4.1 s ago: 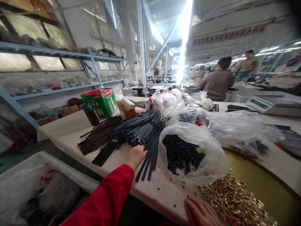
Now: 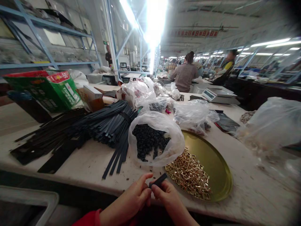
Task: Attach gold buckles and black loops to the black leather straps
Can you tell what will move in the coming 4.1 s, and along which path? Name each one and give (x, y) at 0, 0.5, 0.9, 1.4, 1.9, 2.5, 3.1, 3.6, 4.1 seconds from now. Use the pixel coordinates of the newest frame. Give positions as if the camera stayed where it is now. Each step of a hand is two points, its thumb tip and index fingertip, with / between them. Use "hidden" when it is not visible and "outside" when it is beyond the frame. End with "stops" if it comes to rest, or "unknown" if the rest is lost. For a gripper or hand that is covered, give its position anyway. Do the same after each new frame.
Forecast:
black leather strap: (157, 183) (156, 182) (157, 176) (153, 172) (153, 180) (152, 189) (155, 186) (149, 169) (148, 166)
gold buckle: hidden hidden hidden (158, 177) (160, 176) (153, 189) (149, 187) hidden hidden
left hand: (150, 189)/(153, 177) (152, 187)/(154, 192) (155, 181)/(156, 186) (156, 177)/(157, 179) (150, 182)/(150, 193) (153, 191)/(150, 197) (153, 191)/(147, 192) (148, 171)/(147, 174) (148, 169)/(147, 173)
right hand: (153, 185)/(151, 188) (171, 163)/(172, 164) (175, 167)/(173, 168) (156, 187)/(154, 170) (162, 177)/(162, 174) (155, 185)/(153, 191) (152, 188)/(154, 194) (157, 150)/(154, 153) (153, 165)/(155, 168)

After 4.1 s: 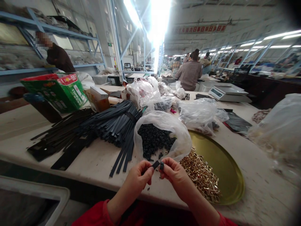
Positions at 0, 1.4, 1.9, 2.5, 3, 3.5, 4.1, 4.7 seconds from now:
black leather strap: (155, 166) (156, 192) (156, 191) (156, 191) (157, 190) (158, 191) (157, 195) (155, 201)
small black loop: (162, 166) (159, 192) (159, 190) (160, 188) (161, 187) (159, 191) (160, 198) (156, 201)
left hand: (154, 168)/(153, 172) (155, 193)/(151, 199) (155, 189)/(152, 196) (154, 194)/(159, 199) (152, 197)/(158, 185) (154, 190)/(151, 189) (160, 198)/(158, 198) (157, 201)/(157, 200)
right hand: (160, 165)/(161, 167) (158, 189)/(156, 187) (161, 189)/(153, 185) (162, 186)/(156, 182) (162, 189)/(162, 192) (165, 186)/(159, 192) (161, 196)/(165, 200) (158, 196)/(161, 197)

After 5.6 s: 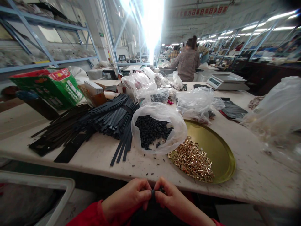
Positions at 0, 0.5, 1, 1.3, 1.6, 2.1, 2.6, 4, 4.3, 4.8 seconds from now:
black leather strap: (153, 193) (152, 191) (149, 178) (133, 164) (133, 159) (128, 165) stops
small black loop: (153, 193) (155, 180) (157, 170) (157, 166) (158, 165) stops
black leather strap: hidden hidden hidden hidden (120, 145) (116, 130) (137, 161) (152, 159) (152, 164) (152, 169)
small black loop: hidden hidden hidden hidden hidden hidden hidden (157, 157) (154, 162) (153, 168)
left hand: (154, 193)/(152, 197) (150, 193)/(153, 199) (151, 183)/(150, 189) (150, 168)/(146, 168) (123, 139)/(123, 140) (113, 133)/(115, 127) (134, 174)/(141, 165) (150, 163)/(152, 166) (150, 167)/(151, 175) (151, 172)/(152, 179)
right hand: (153, 194)/(156, 194) (157, 187)/(151, 185) (155, 180)/(149, 176) (159, 165)/(157, 165) (159, 164)/(156, 161) (163, 150)/(161, 148) (160, 141)/(158, 143) (155, 157)/(156, 155) (154, 163)/(156, 159) (153, 169)/(153, 167)

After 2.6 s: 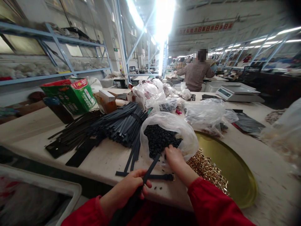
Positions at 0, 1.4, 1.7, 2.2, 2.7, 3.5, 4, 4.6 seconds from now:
black leather strap: (148, 173) (164, 171) (164, 177) (163, 183) (171, 185) (171, 174) (163, 177) (165, 180)
small black loop: hidden (168, 170) (166, 175) (164, 182) hidden hidden hidden hidden
gold buckle: hidden hidden hidden hidden hidden (181, 169) (169, 181) (167, 178)
left hand: (145, 186)/(152, 177) (162, 175)/(163, 179) (161, 181)/(162, 189) (163, 186)/(164, 194) (161, 186)/(163, 177) (171, 177)/(171, 181) (168, 180)/(168, 184) (165, 184)/(167, 193)
right hand: (169, 152)/(167, 154) (167, 169)/(167, 168) (166, 176)/(167, 172) (165, 182)/(164, 180) (165, 186)/(164, 187) (182, 168)/(185, 174) (168, 181)/(168, 186) (170, 179)/(171, 177)

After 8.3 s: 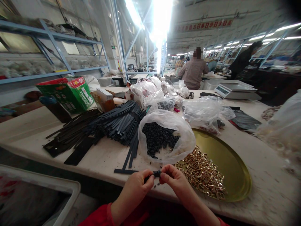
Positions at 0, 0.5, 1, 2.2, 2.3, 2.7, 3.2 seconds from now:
black leather strap: (153, 176) (156, 179) (158, 187) (162, 199) (163, 199) (161, 200) (151, 168)
gold buckle: hidden (158, 178) (157, 184) hidden hidden hidden hidden
small black loop: (158, 174) (160, 178) (160, 189) (162, 199) (163, 199) (161, 200) hidden
left hand: (153, 178)/(154, 186) (157, 184)/(161, 179) (158, 186)/(159, 183) (164, 200)/(165, 203) (166, 202)/(165, 204) (162, 206)/(164, 216) (149, 165)/(148, 168)
right hand: (160, 173)/(162, 176) (161, 178)/(160, 177) (160, 186)/(158, 185) (163, 192)/(167, 197) (164, 194)/(168, 199) (164, 203)/(161, 201) (163, 166)/(161, 169)

